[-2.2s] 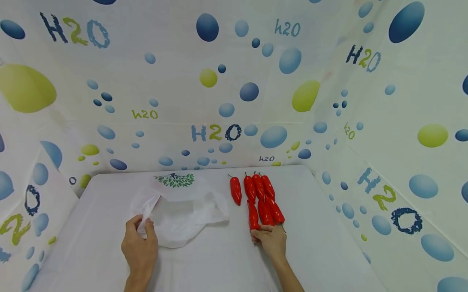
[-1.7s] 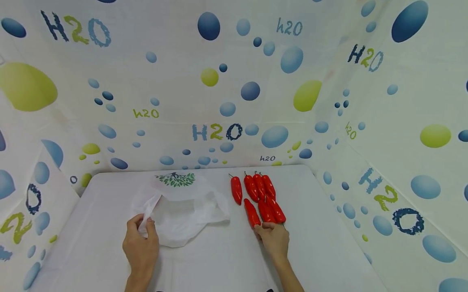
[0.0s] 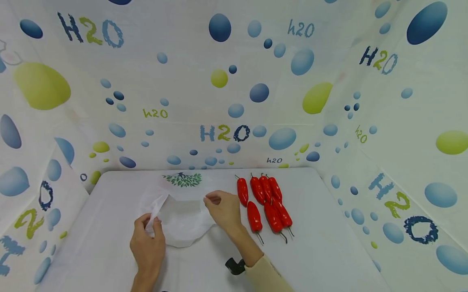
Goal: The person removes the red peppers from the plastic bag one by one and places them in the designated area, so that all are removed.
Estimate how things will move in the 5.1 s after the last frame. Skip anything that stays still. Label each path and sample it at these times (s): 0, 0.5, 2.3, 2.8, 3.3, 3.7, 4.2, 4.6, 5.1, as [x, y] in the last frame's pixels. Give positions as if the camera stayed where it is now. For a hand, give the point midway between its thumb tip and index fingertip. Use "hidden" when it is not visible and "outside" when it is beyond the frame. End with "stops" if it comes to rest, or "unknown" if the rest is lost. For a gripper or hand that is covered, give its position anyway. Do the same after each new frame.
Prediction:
right hand: [200, 198] [184, 202] unknown

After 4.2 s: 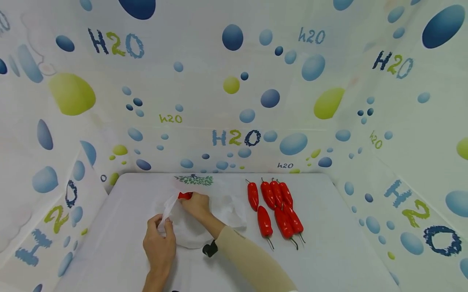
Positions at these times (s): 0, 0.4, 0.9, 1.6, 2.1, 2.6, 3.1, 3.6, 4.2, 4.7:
red pepper: [186, 196] [188, 197] [192, 197] [194, 198] [199, 198] [204, 198] [209, 198] [217, 200] [231, 203] [245, 206]
right hand: [180, 197] [183, 199] [186, 199] [191, 202] [196, 202] [202, 204] [206, 205] [214, 207] [228, 209] [241, 212]

